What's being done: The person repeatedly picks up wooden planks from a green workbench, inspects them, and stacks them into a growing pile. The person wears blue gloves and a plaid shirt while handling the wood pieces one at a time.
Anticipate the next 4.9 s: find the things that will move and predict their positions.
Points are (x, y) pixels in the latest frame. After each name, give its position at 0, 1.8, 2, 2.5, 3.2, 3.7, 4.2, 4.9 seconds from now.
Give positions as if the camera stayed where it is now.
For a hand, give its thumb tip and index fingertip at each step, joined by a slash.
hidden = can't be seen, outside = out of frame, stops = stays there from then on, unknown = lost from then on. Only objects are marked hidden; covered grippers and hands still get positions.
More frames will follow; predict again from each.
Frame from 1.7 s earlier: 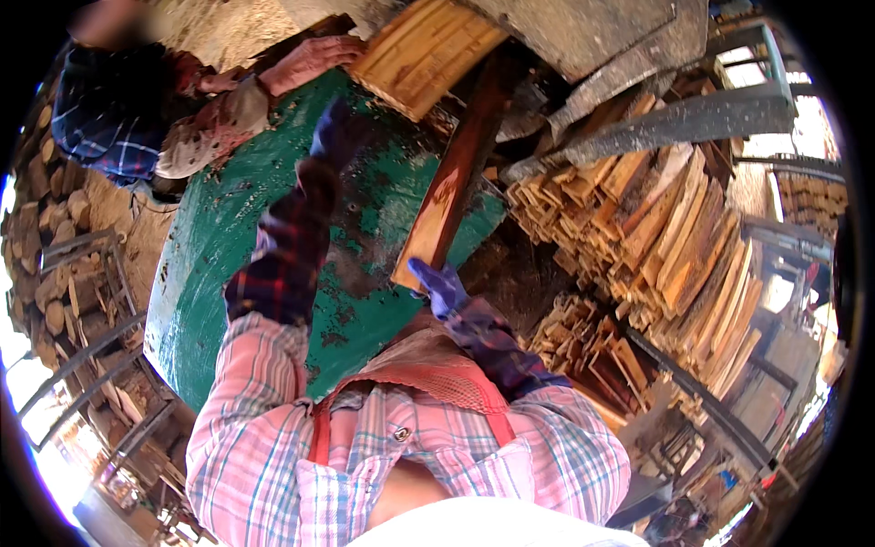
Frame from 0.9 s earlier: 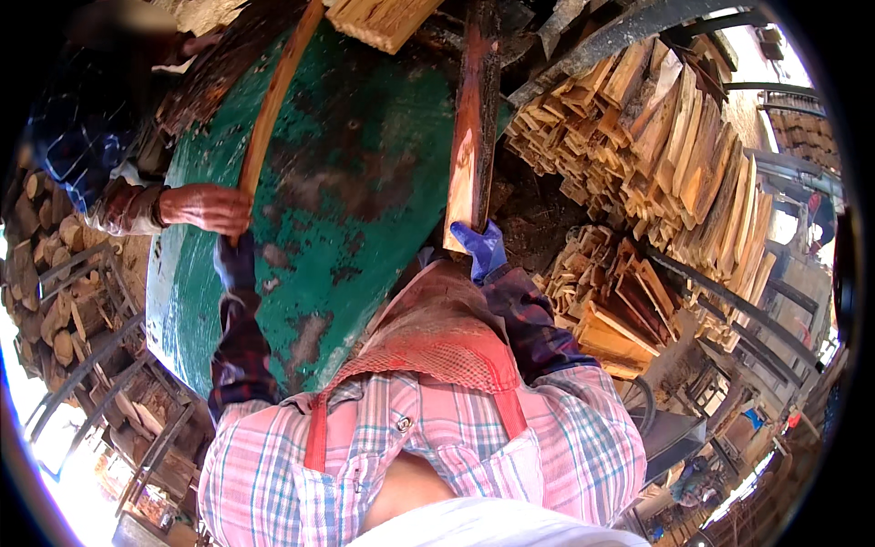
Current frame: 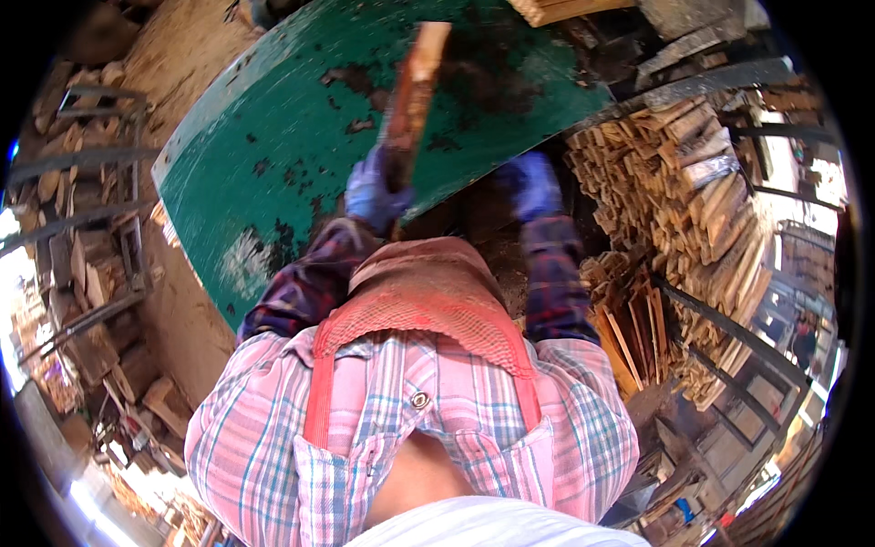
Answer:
bundle of light sawn planks: (567, 8) outside outside (492, 15) (254, 208) (235, 146) stops
left hand: (411, 192)/(384, 151) (499, 32)/outside (502, 10)/outside (443, 98)/(429, 46) (314, 271)/(271, 270) (423, 137)/(397, 108) (482, 86)/(463, 81) (493, 82)/(471, 71)
right hand: (531, 159)/(520, 157) (611, 189)/(617, 184) (545, 63)/(547, 56) (441, 81)/(471, 70) (401, 170)/(399, 163) (514, 117)/(509, 122) (558, 14)/(565, 11) (558, 4)/(572, 2)

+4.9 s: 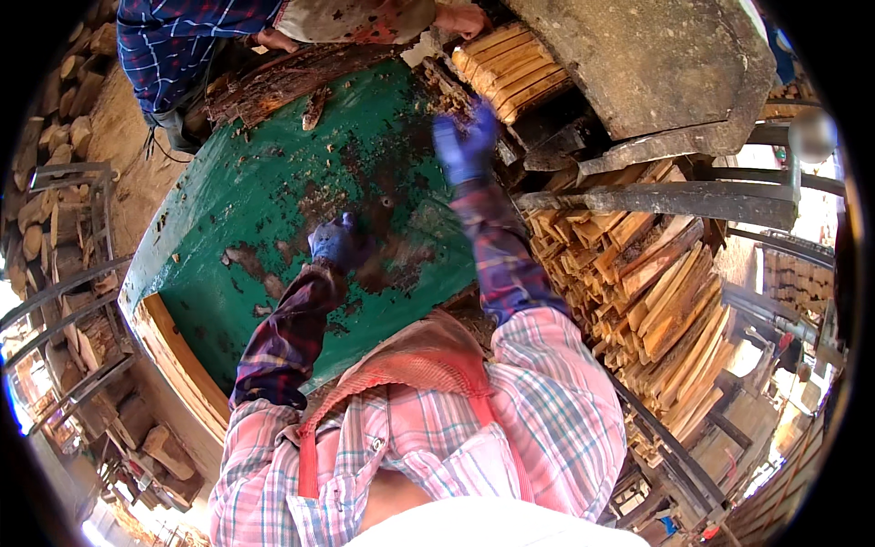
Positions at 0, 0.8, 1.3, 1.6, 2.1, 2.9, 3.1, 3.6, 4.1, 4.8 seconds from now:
bundle of light planks with sawdust clump: (509, 71) (509, 71) (509, 71) (509, 71) (509, 71) (509, 71) (489, 90) (491, 89) (346, 270) (261, 289)
orange-brown edge slab: hidden (455, 41) (418, 81) (382, 112) (360, 271) hidden hidden hidden hidden hidden
dark bark slab: hidden hidden (514, 149) (484, 222) (294, 163) (294, 163) (294, 163) hidden hidden hidden
left hand: (370, 238)/(349, 220) (427, 70)/(428, 66) (356, 114)/(358, 111) (330, 184)/(340, 183) (307, 350)/(288, 312) (422, 280)/(420, 219) (453, 166)/(436, 92) (442, 148)/(434, 80) (341, 347)/(306, 310) (207, 349)/(208, 348)
right hand: (446, 116)/(474, 100) (498, 126)/(489, 130) (453, 205)/(446, 201) (419, 311)/(416, 306) (371, 282)/(360, 273) (546, 384)/(547, 379) (520, 346)/(519, 339) (532, 304)/(530, 298) (380, 247)/(419, 227) (262, 256)/(262, 232)

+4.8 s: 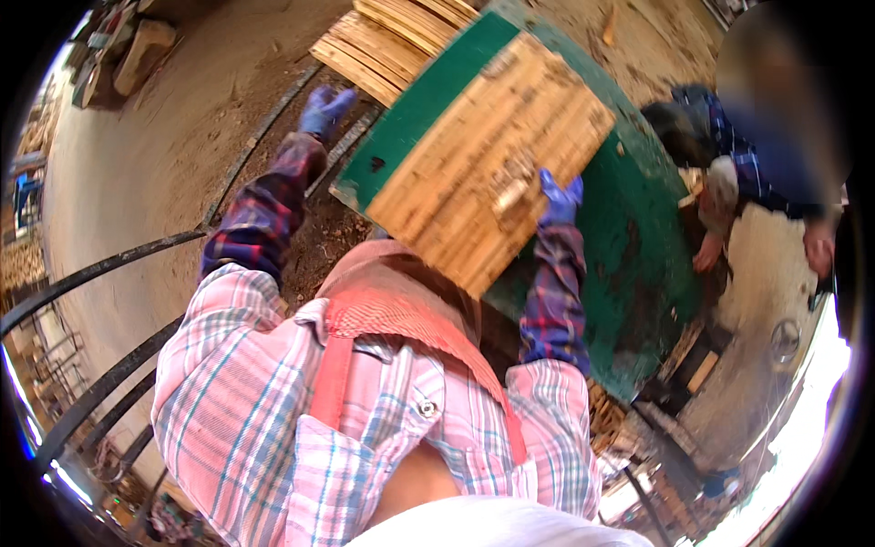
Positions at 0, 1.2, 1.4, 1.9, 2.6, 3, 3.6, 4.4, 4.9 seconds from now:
bundle of light sawn planks: (458, 144) (295, 170) (367, 93) (427, 67) stops
bundle of light planks with sawdust clump: (522, 189) (341, 113) (394, 53) (527, 1) stops
thin pale wood strip: hidden hidden hidden hidden hidden hidden hidden (700, 248) (701, 227)
left hand: (361, 93)/(348, 86) (261, 186)/(281, 165) (345, 116)/(360, 118) (477, 70)/(483, 79) (626, 299)/(632, 281) (640, 320)/(642, 312) (677, 345)/(677, 339) (702, 305)/(718, 294) (727, 328)/(719, 325)
right hand: (548, 173)/(565, 163) (347, 103)/(371, 81) (407, 61)/(432, 48) (520, 40)/(542, 26) (607, 321)/(626, 314) (663, 355)/(661, 346) (705, 353)/(694, 357) (677, 353)/(678, 349) (687, 369)/(684, 361)

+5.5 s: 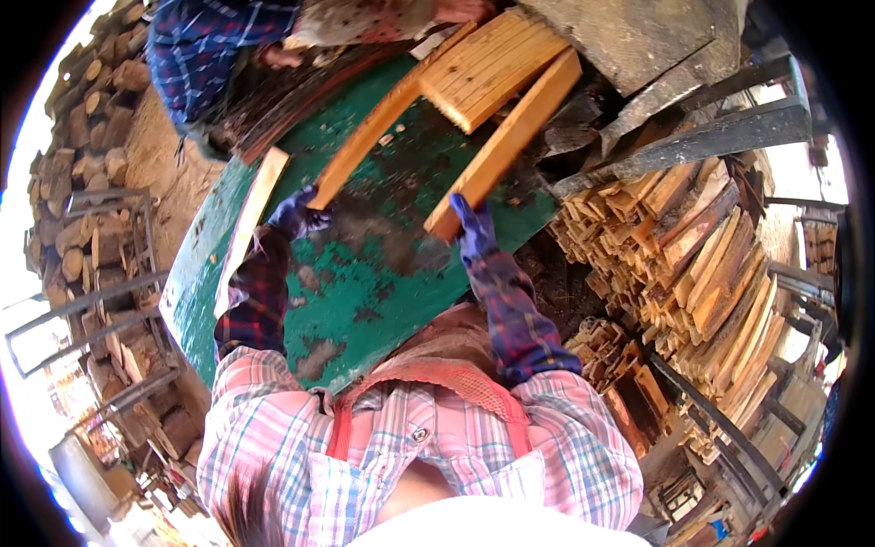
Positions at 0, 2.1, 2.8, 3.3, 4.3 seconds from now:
bundle of light sawn planks: (492, 66) (457, 70) (304, 316) (216, 387) (213, 383)
left hand: (313, 189)/(327, 194) (423, 150)/(399, 82) (333, 394)/(291, 366) (281, 414)/(248, 415) (343, 287)/(306, 259)
right hand: (460, 195)/(462, 190) (517, 249)/(522, 237) (317, 330)/(341, 292) (288, 380)/(274, 373) (548, 143)/(544, 144)

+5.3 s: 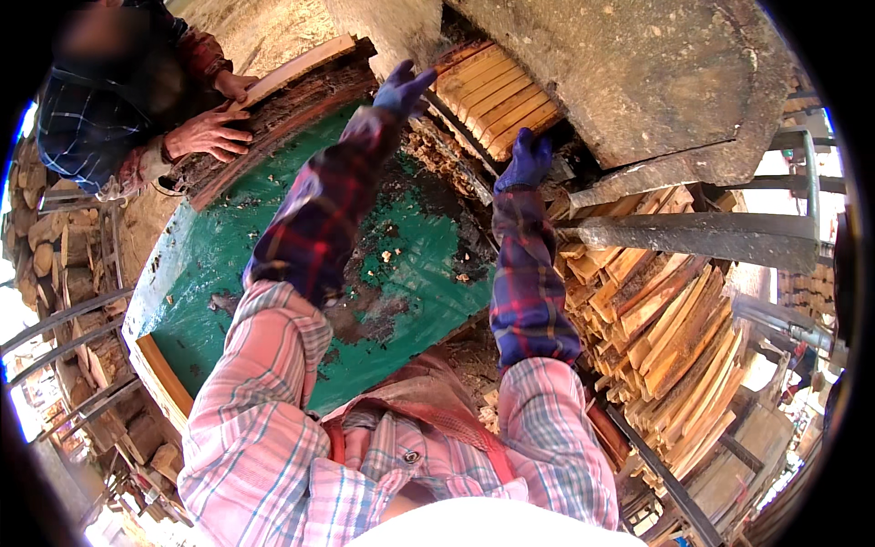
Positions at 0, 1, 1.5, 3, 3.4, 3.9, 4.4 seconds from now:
bundle of light sawn planks: (495, 98) (495, 98) (495, 98) (495, 98) (495, 98) (429, 167) (238, 403)
red bark slab: (458, 57) (321, 215) (323, 214) (270, 131) stops
reddish-brown edge plank: hidden (514, 134) (533, 172) (615, 431) hidden hidden hidden
left hand: (423, 80)/(409, 71) (293, 320)/(260, 287) (279, 301)/(263, 278) (497, 441)/(515, 401) (333, 188)/(331, 166) (365, 179)/(372, 181) (234, 410)/(242, 389)
right hand: (522, 127)/(532, 120) (504, 148)/(490, 150) (511, 200)/(495, 205) (565, 441)/(571, 428) (596, 290)/(603, 282) (450, 181)/(449, 172) (288, 378)/(296, 355)

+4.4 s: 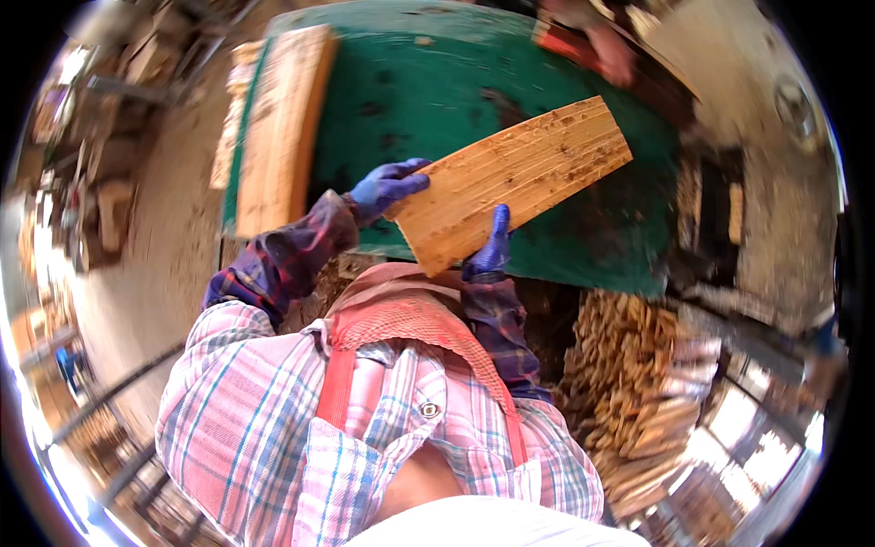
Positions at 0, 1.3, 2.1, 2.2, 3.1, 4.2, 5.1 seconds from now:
bundle of light sawn planks: (284, 130) (225, 173) (256, 198) (257, 182) (257, 182) hidden hidden
bundle of light sawn planks: (509, 181) (269, 127) (273, 175) (269, 167) (269, 167) hidden hidden
narrow bark-edged slab: hidden hidden hidden hidden hidden (750, 179) (671, 148)
dark mottled bark slab: hidden hidden hidden hidden hidden (753, 229) (699, 232)
left hand: (431, 181)/(439, 174) (214, 165)/(232, 153) (287, 223)/(294, 228) (285, 220)/(292, 223) (507, 143)/(501, 137) (742, 164)/(738, 169) (624, 178)/(611, 158)
right hand: (502, 210)/(497, 201) (294, 100)/(298, 95) (292, 175)/(306, 160) (285, 179)/(300, 167) (593, 221)/(619, 208) (741, 225)/(734, 226) (644, 234)/(643, 227)

